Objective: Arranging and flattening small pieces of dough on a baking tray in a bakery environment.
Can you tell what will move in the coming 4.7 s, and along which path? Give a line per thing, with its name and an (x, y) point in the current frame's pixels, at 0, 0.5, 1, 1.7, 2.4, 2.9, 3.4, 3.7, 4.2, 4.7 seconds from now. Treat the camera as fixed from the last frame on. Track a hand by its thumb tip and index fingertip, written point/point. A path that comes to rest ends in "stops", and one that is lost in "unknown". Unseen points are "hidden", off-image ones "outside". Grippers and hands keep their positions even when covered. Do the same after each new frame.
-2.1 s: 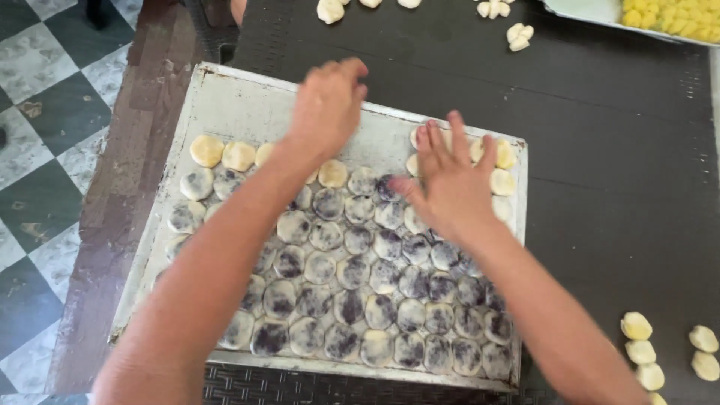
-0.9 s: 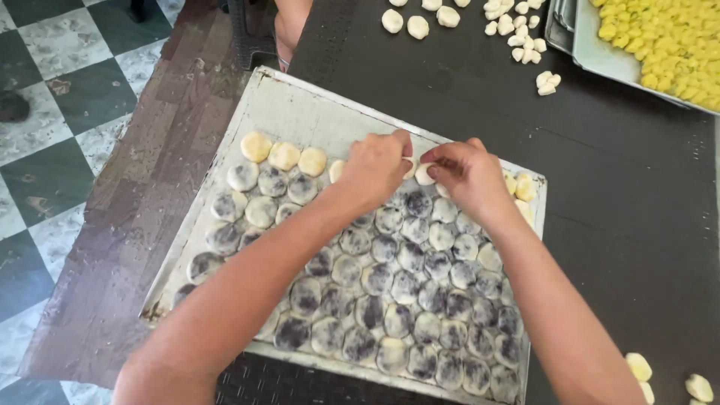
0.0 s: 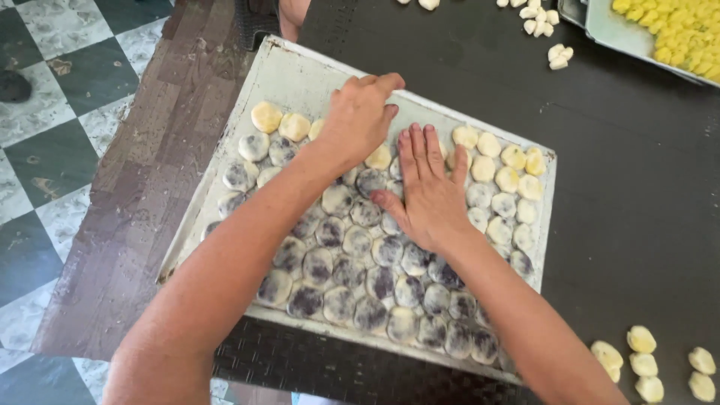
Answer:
round dough piece: hidden outside (416, 13) (427, 124) (415, 122) (405, 121) stops
round dough piece: hidden outside (440, 40) (437, 130) (433, 128) stops
round dough piece: (702, 361) (702, 361) (702, 361) (702, 361) (702, 361) (702, 361) (702, 361) (625, 309) (494, 221) (360, 131)
round dough piece: (703, 386) (703, 386) (703, 386) (703, 386) (703, 386) (703, 386) (672, 369) (640, 342) (566, 280) (381, 129)
left hand: (390, 107)/(401, 87) (391, 2)/outside (414, 15)/(416, 9) (421, 134)/(422, 117) (368, 83)/(377, 57) (426, 138)/(445, 115) (686, 323)/(695, 321) (718, 364)/(704, 364) (508, 177)/(502, 166) (364, 125)/(362, 115)
right hand: (375, 191)/(403, 135) outside (439, 38)/(451, 26) (438, 131)/(441, 124) (378, 151)/(418, 108) (488, 225)/(512, 177) (691, 371)/(698, 365) (686, 385)/(707, 385) (577, 283)/(581, 266) (387, 130)/(390, 112)

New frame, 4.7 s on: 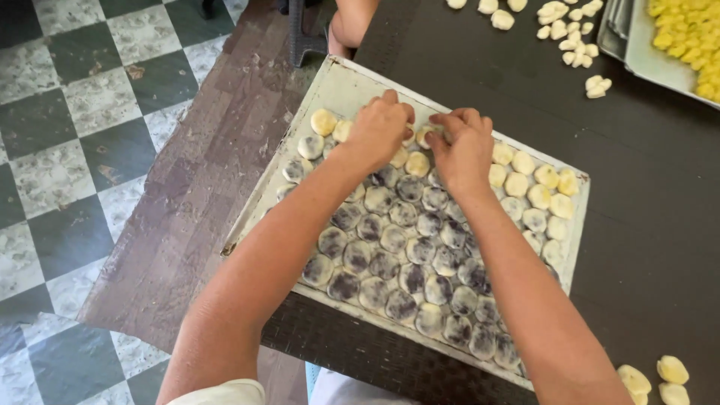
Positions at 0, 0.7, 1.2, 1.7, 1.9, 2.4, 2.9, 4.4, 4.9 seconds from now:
round dough piece: (425, 136) (419, 143) (415, 148) stops
round dough piece: (633, 379) (633, 379) (633, 379) (633, 379) (633, 379) (517, 265) (398, 150) hidden hidden
round dough piece: (673, 369) (673, 369) (673, 369) (673, 369) (648, 378) (668, 388) (472, 151) hidden (406, 130)
round dough piece: (674, 394) (674, 394) (674, 394) (674, 394) (674, 394) (674, 394) (674, 394) (674, 394) outside
round dough piece: outside outside outside outside outside outside outside outside (629, 364)
left hand: (409, 132)/(408, 122) (391, 113)/(399, 97) (279, 153)/(284, 147) (412, 263)/(437, 220) (570, 351)/(619, 355) (622, 404)/(635, 403) (399, 156)/(395, 150) (445, 156)/(468, 130) outside
right hand: (431, 137)/(435, 121) (385, 161)/(424, 125) (527, 217)/(573, 181) (686, 387)/(686, 369) (656, 387)/(668, 379) (683, 387)/(685, 376) (467, 169)/(469, 147) (415, 201)/(453, 150) outside

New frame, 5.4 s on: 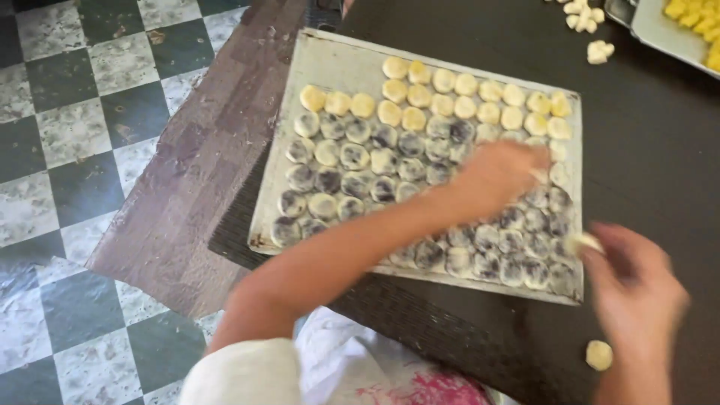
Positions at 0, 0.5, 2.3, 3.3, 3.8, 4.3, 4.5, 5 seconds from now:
round dough piece: (540, 174) (342, 74) hidden (340, 82) stops
round dough piece: (585, 243) (360, 81) hidden (365, 84) stops
round dough piece: hidden hidden outside (322, 73) (324, 78) (312, 77) stops
left hand: (534, 185)/(540, 171) (346, 79)/(336, 70) (342, 145)/(356, 127) (334, 85)/(325, 47) (327, 85)/(327, 68) (269, 112)/(275, 88) (269, 138)/(276, 113) (269, 146)/(274, 122)
right hand: (583, 251)/(593, 236) (365, 82)/(356, 63) (630, 403)/(644, 398) (363, 63)/(355, 42) (328, 124)/(361, 76) (309, 131)/(343, 79) (315, 152)/(351, 95) (300, 158)/(345, 104)

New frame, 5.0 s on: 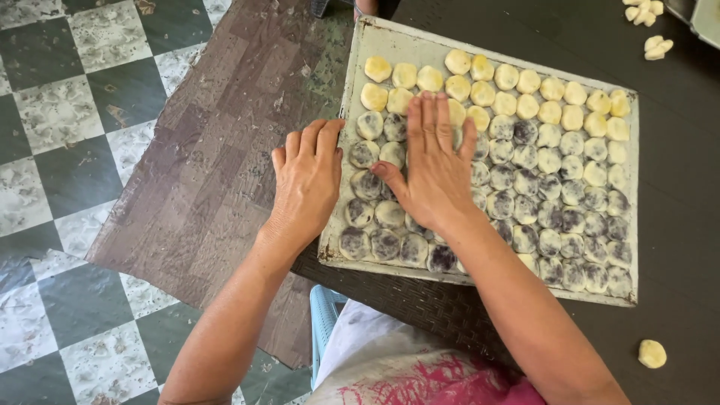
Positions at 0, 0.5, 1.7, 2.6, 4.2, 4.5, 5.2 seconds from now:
round dough piece: (651, 353) (651, 353) (652, 355) (432, 58) stops
round dough piece: hidden hidden hidden hidden hidden (447, 1) (384, 56)
round dough piece: hidden hidden hidden hidden outside (484, 22) (404, 53)
left hand: (337, 151)/(341, 125) (333, 153)/(340, 126) (330, 160)/(343, 139) (329, 154)/(335, 127) unknown
right hand: (373, 166)/(415, 104) (356, 119)/(392, 66) (649, 368)/(662, 348) (437, 47)/(437, 31) outside (489, 19)/outside (404, 52)/(411, 44)

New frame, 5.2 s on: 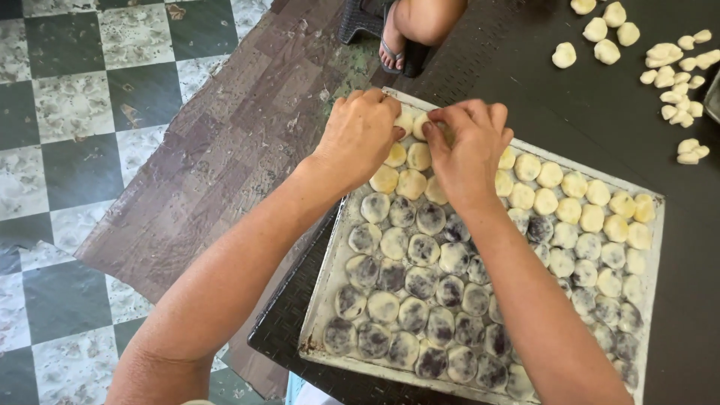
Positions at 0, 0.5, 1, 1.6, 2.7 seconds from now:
left hand: (399, 131)/(393, 118) (398, 134)/(413, 120) (343, 141)/(355, 111) (375, 141)/(381, 118) (316, 285)/(315, 244)
right hand: (424, 126)/(433, 120) (385, 165)/(431, 118) (369, 157)/(419, 110) (434, 201)/(478, 156) (561, 284)/(593, 248)

